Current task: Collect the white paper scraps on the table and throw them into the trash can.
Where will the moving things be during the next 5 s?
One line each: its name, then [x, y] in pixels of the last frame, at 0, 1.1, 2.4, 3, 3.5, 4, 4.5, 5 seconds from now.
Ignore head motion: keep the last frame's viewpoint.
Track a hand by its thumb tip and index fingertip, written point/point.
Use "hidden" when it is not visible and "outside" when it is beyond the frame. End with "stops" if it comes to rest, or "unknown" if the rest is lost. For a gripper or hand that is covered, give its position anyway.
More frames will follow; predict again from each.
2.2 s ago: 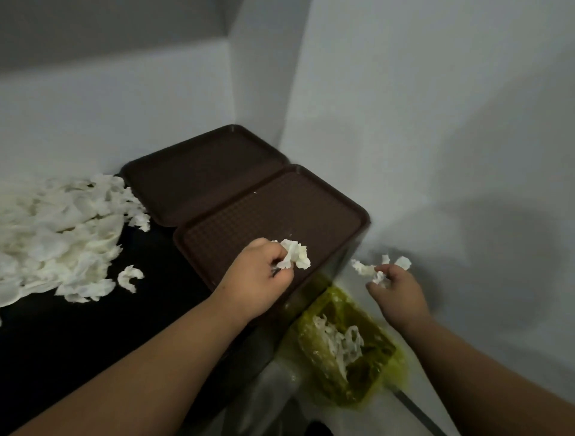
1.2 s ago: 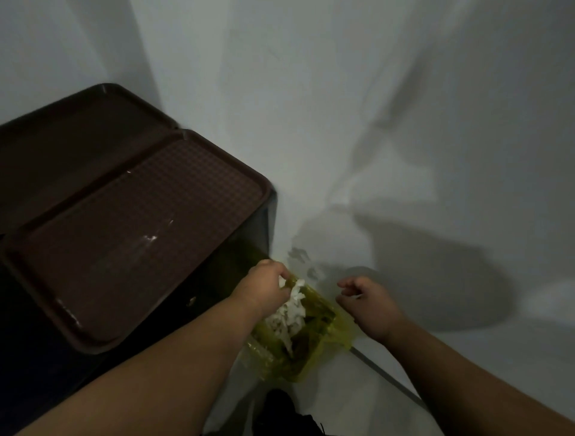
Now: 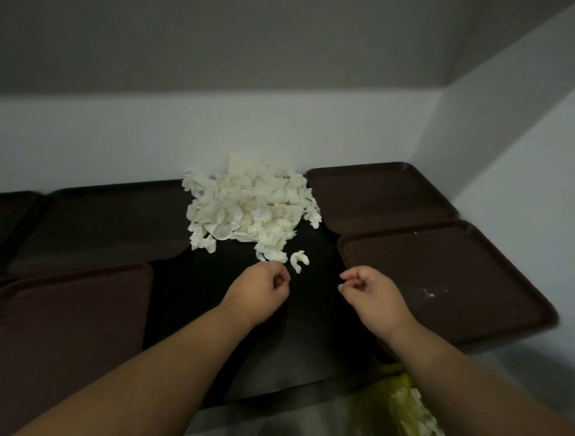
curled white paper scrap: [299, 261] [299, 261] [377, 270] [550, 384] hidden hidden hidden hidden
crumpled white paper scrap: [270, 253] [275, 250] [316, 248] [493, 313] [556, 376] hidden hidden hidden
left hand: [285, 286]/[290, 284] [271, 258]/[273, 234] [310, 258]/[318, 249] [476, 320]/[492, 318] [538, 382]/[550, 376] [546, 393]/[552, 392] [481, 318]/[491, 319] [308, 289]/[315, 286]
right hand: [340, 286]/[339, 278] [281, 265]/[285, 231] [374, 281]/[375, 276] [556, 394]/[561, 391] outside outside [518, 328]/[517, 324] [369, 293]/[370, 284]

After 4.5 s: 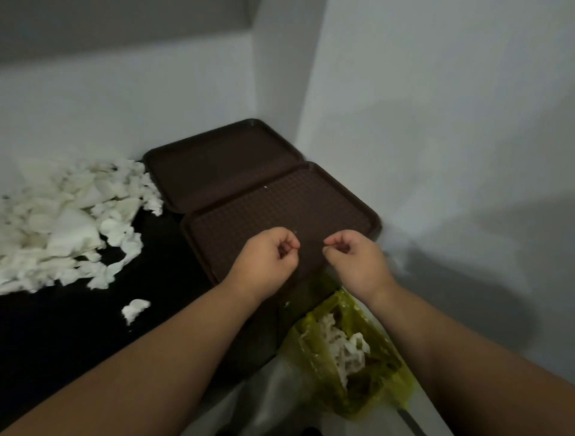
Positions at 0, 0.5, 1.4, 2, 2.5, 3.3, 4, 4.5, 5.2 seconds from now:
small white paper scrap: [135, 310] [135, 310] [135, 310] [132, 244] [161, 250] hidden hidden hidden hidden
twisted white paper scrap: [115, 265] [115, 265] [115, 265] [110, 263] [136, 236] [361, 266] hidden hidden hidden
crumpled white paper bunch: [31, 274] [31, 274] [31, 274] [36, 283] [59, 258] [304, 248] [379, 302] hidden hidden
small twisted white paper scrap: hidden hidden [53, 265] [53, 265] [94, 243] [170, 265] stops
left hand: [294, 251]/[300, 249] [121, 291]/[123, 286] [73, 280]/[51, 255] [63, 288]/[63, 274] [41, 263]/[38, 245] [293, 259]/[299, 242] [372, 305]/[371, 283] [348, 297]/[351, 291] [28, 301]/[32, 285]
right hand: [325, 248]/[323, 244] [188, 269]/[188, 259] [125, 276]/[123, 232] [130, 250]/[123, 252] [162, 236]/[159, 234] [378, 274]/[377, 274] [423, 320]/[420, 314] [399, 279]/[396, 280] [159, 270]/[158, 251]

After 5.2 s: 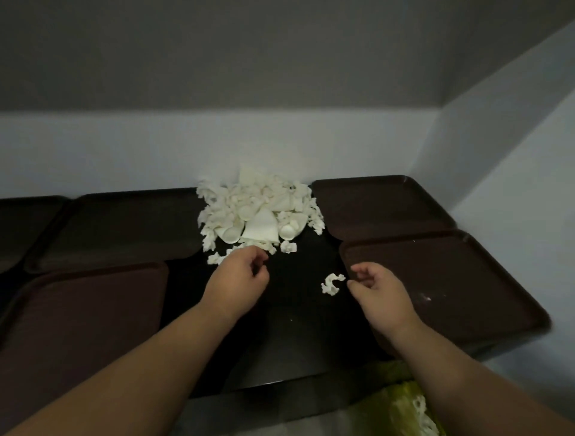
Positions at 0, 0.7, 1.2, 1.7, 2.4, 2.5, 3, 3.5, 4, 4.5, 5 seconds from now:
small twisted white paper scrap: [332, 284] [332, 284] [288, 258] [314, 274] [495, 343] [521, 361] hidden hidden hidden hidden hidden
folded white paper scrap: [218, 258] [218, 258] [243, 258] [249, 256] [387, 259] [429, 270] [570, 368] [566, 427] hidden hidden hidden
left hand: [264, 267]/[268, 258] [246, 266]/[232, 241] [246, 269]/[241, 258] [250, 267]/[247, 259] [388, 271]/[389, 273] [429, 283]/[429, 283] [564, 383]/[563, 376] [562, 425]/[558, 411] [542, 394]/[540, 384] [428, 318]/[434, 301] [254, 295]/[256, 278]
right hand: [349, 281]/[350, 266] [292, 275]/[304, 248] [279, 251]/[282, 242] [310, 275]/[305, 266] [496, 346]/[498, 340] [526, 368]/[530, 362] [561, 426]/[564, 418] outside outside [462, 327]/[462, 323] [310, 294]/[311, 287]

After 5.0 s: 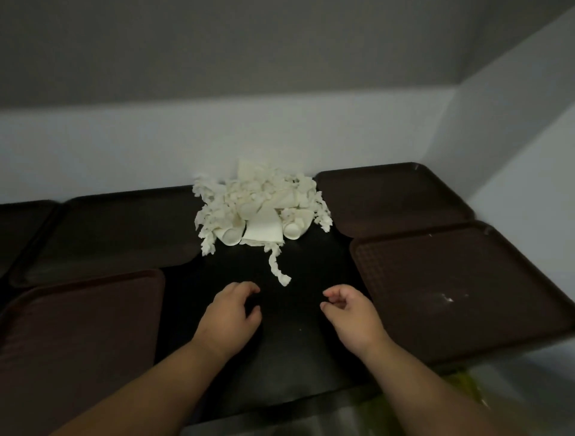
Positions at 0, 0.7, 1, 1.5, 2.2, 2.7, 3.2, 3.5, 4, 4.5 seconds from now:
flattened white paper cup: [264, 227] [264, 227] [272, 223] [267, 221] [320, 250] [495, 294] [556, 340] [553, 350] outside outside
crushed white paper cup: [296, 224] [296, 224] [298, 223] [306, 230] [370, 266] outside outside outside outside outside
left hand: [260, 306]/[261, 286] [284, 233]/[266, 213] [278, 235]/[259, 210] [262, 231]/[256, 210] [313, 263]/[311, 234] [487, 302]/[482, 262] [551, 344]/[541, 302] [552, 354]/[547, 319] outside outside/[572, 349]
right hand: [321, 304]/[322, 295] [296, 227]/[308, 218] [292, 223]/[309, 211] [313, 239]/[318, 227] [378, 290]/[382, 277] outside outside outside outside outside

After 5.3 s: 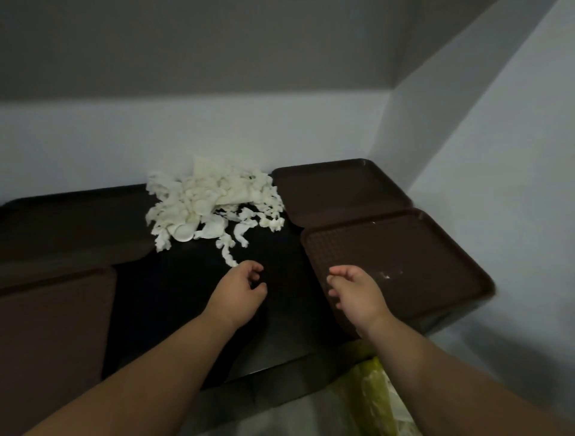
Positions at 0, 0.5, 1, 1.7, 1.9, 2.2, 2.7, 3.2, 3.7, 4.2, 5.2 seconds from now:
crumpled white paper piece: [212, 227] [212, 227] [212, 227] [218, 235] [220, 245] [268, 259] [399, 281] [465, 332] [490, 377] hidden hidden
bent white paper strip: [243, 232] [243, 232] [243, 232] [260, 250] [272, 255] [316, 282] [470, 335] [472, 374] hidden hidden hidden
left hand: [265, 284]/[263, 268] [225, 282]/[212, 252] [236, 242]/[227, 225] [219, 256]/[222, 248] [215, 261]/[221, 252] [258, 274]/[268, 267] [390, 295]/[402, 288] [456, 339]/[468, 337] [497, 381]/[494, 361] [492, 369]/[489, 355] [317, 275]/[318, 258]
right hand: [332, 275]/[330, 267] [266, 270]/[278, 251] [239, 230]/[253, 205] [265, 245]/[265, 245] [280, 253]/[278, 257] [324, 283]/[321, 287] [478, 339]/[475, 348] [497, 390]/[495, 393] [519, 380]/[517, 384] [522, 376]/[518, 380] [371, 266]/[365, 264]

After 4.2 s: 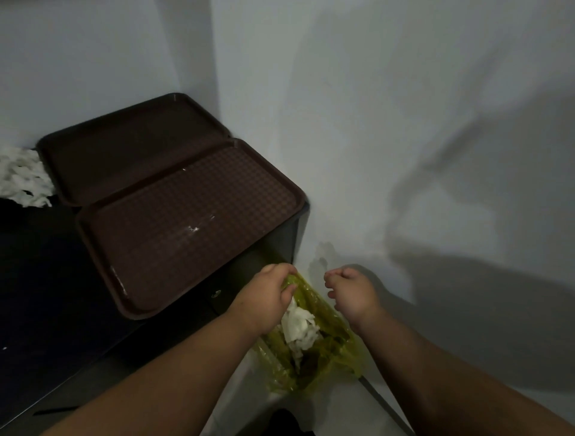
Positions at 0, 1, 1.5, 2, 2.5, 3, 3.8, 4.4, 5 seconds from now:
long twisted white paper strip: outside outside outside outside outside outside [87, 289] [81, 287] [81, 287]
small white paper wad: outside outside outside outside outside outside [56, 260] [241, 233] [300, 262]
looped white paper scrap: [28, 190] [28, 190] [28, 190] [28, 190] [24, 190] outside [112, 231] [283, 234] hidden
left hand: [296, 282]/[297, 269] outside outside outside outside outside [36, 267]/[35, 258] [240, 238]/[239, 229] [306, 269]/[303, 252]
right hand: [327, 275]/[325, 280] [92, 239]/[84, 239] outside [4, 227]/[21, 196] [19, 209]/[24, 200] [6, 260]/[7, 257] [127, 227]/[124, 225] [298, 244]/[296, 244] [337, 277]/[335, 281]

